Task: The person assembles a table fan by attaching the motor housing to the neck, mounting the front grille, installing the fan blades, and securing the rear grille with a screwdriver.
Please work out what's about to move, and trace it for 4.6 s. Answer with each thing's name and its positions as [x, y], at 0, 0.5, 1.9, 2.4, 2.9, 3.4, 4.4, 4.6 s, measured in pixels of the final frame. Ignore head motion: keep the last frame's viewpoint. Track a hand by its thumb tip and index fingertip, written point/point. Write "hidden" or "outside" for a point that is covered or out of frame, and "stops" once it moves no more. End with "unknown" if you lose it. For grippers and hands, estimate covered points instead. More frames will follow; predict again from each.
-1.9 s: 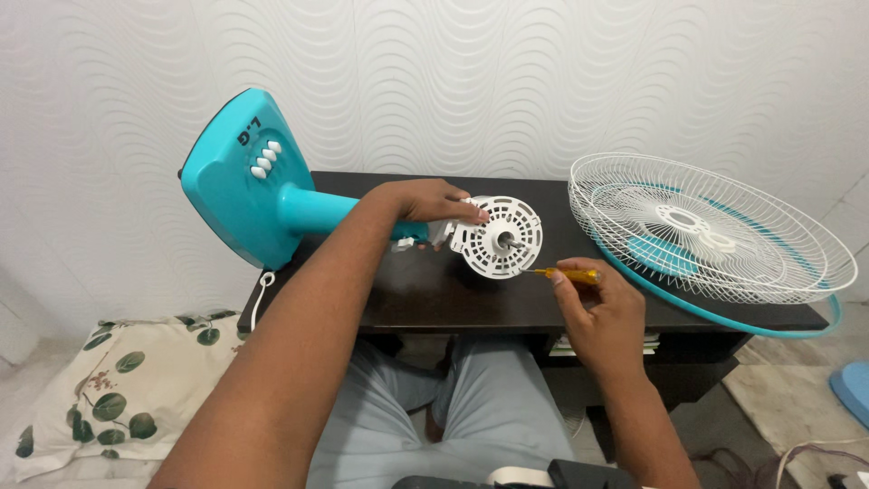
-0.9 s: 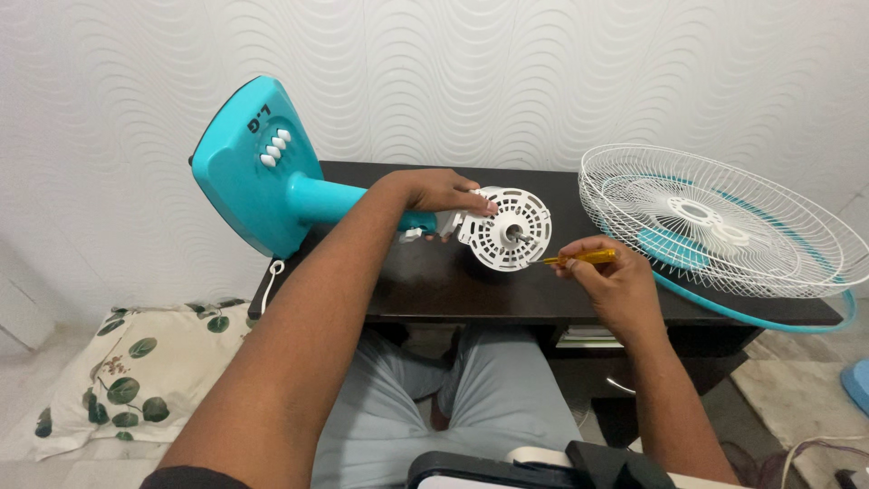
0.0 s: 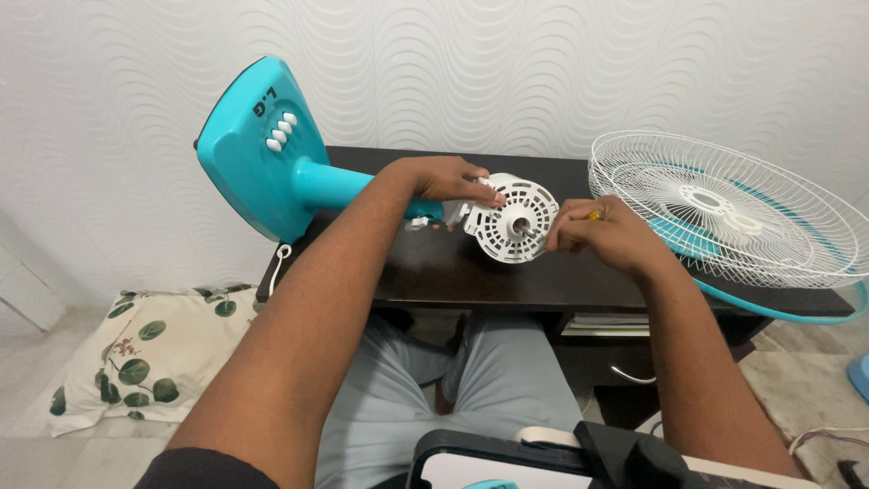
teal fan body with white motor: [341, 187] [343, 189] [335, 206] [356, 205] [361, 207] [363, 207] [364, 212] [349, 214]
yellow screwdriver: [589, 217] [576, 216] [586, 168] [591, 162] [588, 163] [623, 157] [635, 160] [618, 205]
left hand: [504, 203]/[485, 195] [506, 217]/[489, 182] [509, 189]/[473, 228] [514, 178]/[507, 160] [554, 228]/[516, 172] [555, 224]/[517, 168] [544, 218]/[517, 166] [528, 232]/[505, 176]
right hand: [562, 232]/[554, 246] [550, 225]/[554, 223] [568, 192]/[609, 138] [573, 183]/[617, 132] [570, 189]/[615, 126] [591, 179]/[645, 118] [608, 178]/[660, 120] [607, 212]/[649, 181]

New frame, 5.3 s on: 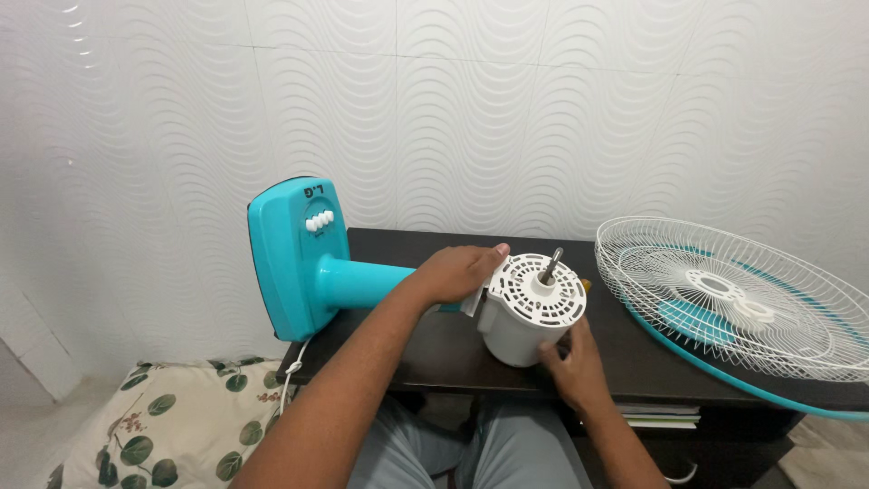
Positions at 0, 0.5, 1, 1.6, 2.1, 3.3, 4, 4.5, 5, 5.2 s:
left hand: [507, 255]/[497, 267] [501, 260]/[497, 278] [504, 263]/[493, 278] [503, 250]/[491, 271] [501, 243]/[487, 268] [502, 248]/[499, 256] [517, 276]/[508, 254] [480, 326]/[508, 257] stops
right hand: [540, 340]/[560, 300] [505, 360]/[540, 314] [505, 365]/[529, 327] [506, 353]/[547, 306] [508, 352]/[545, 307] [583, 310]/[567, 293] [536, 340]/[545, 306] [516, 356]/[546, 313] [516, 349]/[546, 308] [530, 344]/[554, 302]

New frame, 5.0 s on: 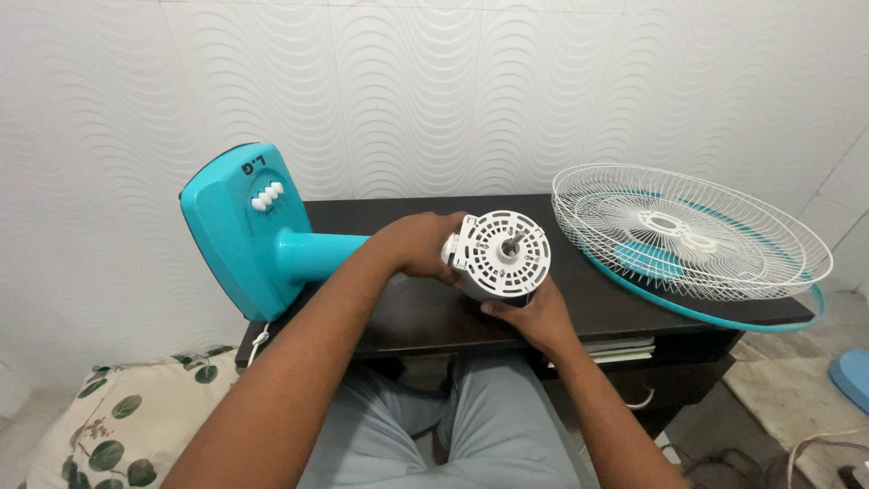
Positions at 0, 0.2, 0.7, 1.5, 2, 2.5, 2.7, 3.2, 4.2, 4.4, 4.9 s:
teal fan body with white motor: [333, 255] [334, 250] [333, 249] [299, 255] stops
white plastic lock nut: [697, 243] [697, 243] [697, 243] [697, 243] [697, 243] [700, 238] [701, 238] [586, 247] [569, 296] stops
left hand: [452, 287]/[469, 226] [451, 290]/[472, 227] [450, 287]/[469, 237] [446, 279]/[441, 264] [443, 278]/[436, 254] stops
right hand: [485, 309]/[513, 264] [498, 302]/[520, 258] [532, 286]/[523, 264] [555, 266]/[542, 262] [729, 212]/[725, 195] [699, 252]/[693, 227] [695, 250]/[695, 228] [584, 264]/[589, 236] [761, 277]/[726, 292] [712, 291]/[742, 261] [689, 293]/[695, 275]

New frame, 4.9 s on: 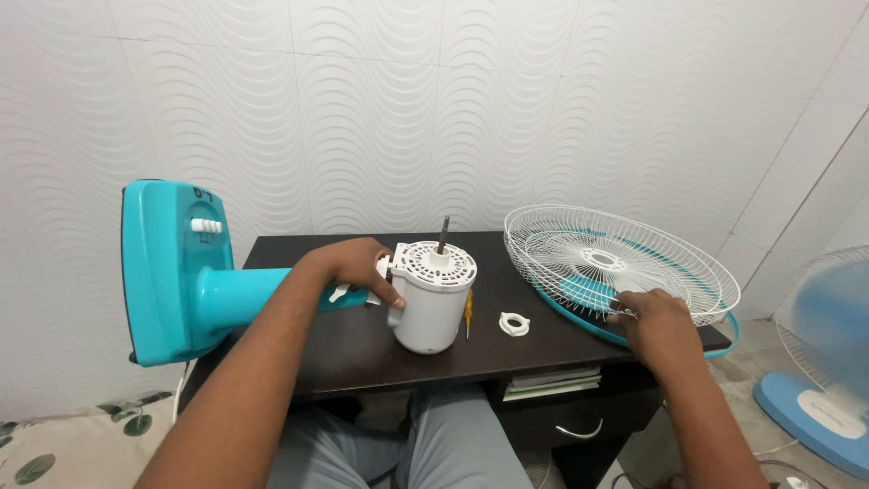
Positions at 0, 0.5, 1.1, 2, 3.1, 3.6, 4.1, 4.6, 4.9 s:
teal fan body with white motor: [258, 292] [253, 294] [253, 300] [295, 301] [289, 303] stops
white wire rear grille: [607, 261] [589, 173] [428, 234] [446, 237] [465, 188] [439, 245] [438, 257] [437, 263] [432, 264]
left hand: [394, 308]/[389, 287] [392, 310]/[387, 291] [391, 263]/[397, 234] [322, 263]/[288, 285] [319, 260]/[288, 286] [312, 265]/[292, 273] [311, 269]/[303, 263] stops
right hand: [611, 318]/[615, 302] [614, 287]/[614, 271] [522, 334]/[514, 308] [527, 348]/[523, 321] [543, 333]/[539, 309] [525, 358]/[515, 331] [532, 372]/[515, 347] [539, 388]/[520, 365] [490, 393]/[471, 345]

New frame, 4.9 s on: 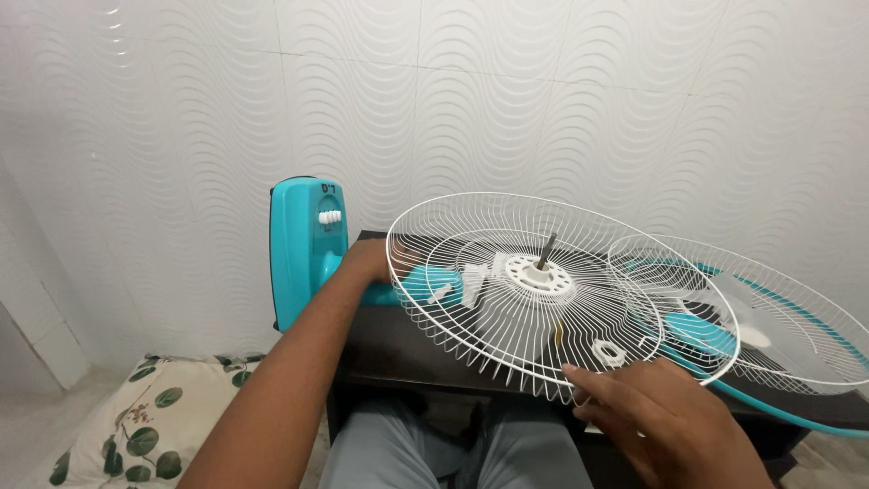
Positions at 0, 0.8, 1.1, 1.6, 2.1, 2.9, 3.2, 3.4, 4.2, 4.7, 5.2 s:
left hand: [413, 264]/[405, 260] [412, 261]/[410, 260] [406, 262]/[406, 262] [408, 260]/[403, 256] [407, 259]/[403, 257] [386, 201]/[403, 241] [409, 214]/[408, 248] [406, 212]/[407, 249] [399, 204]/[405, 248] [389, 207]/[402, 244] [417, 238]/[391, 252]
right hand: [591, 420]/[576, 367] [766, 358]/[767, 320] [715, 342]/[682, 336] [689, 359]/[667, 348] [660, 368]/[654, 356] [667, 355]/[645, 359] [699, 365]/[647, 367] [743, 358]/[687, 346] [742, 373]/[679, 363] [629, 368]/[647, 357] [592, 344]/[602, 327]

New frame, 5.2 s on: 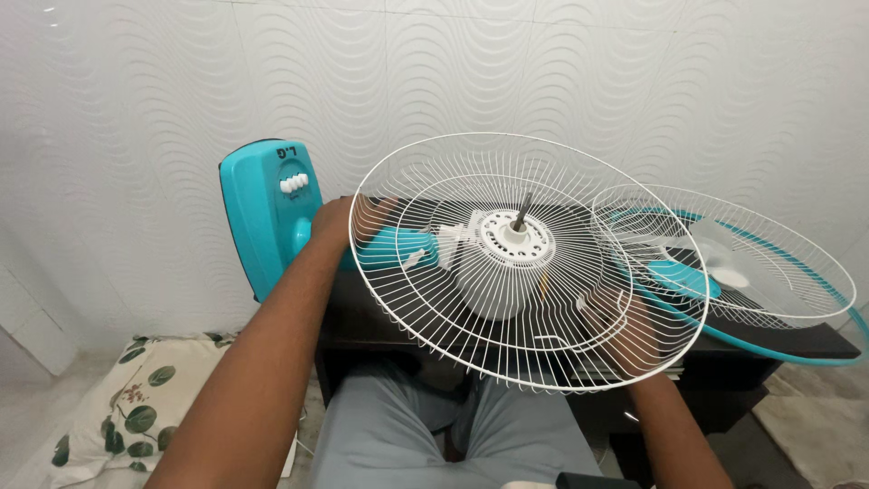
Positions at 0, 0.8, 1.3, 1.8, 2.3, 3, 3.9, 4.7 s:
white plastic lock nut: [591, 303] [752, 238] [529, 182] [506, 223] [505, 225] [506, 220] [503, 226] [510, 223]
left hand: [393, 200]/[368, 217] [385, 205]/[365, 213] [383, 206]/[366, 213] [376, 208]/[365, 211] stops
right hand: [578, 298]/[587, 280] [728, 246]/[752, 220] [528, 206]/[512, 166] [516, 244]/[488, 175] [519, 240]/[488, 170] [506, 249]/[499, 170] [541, 227]/[509, 165] [537, 208]/[513, 165]

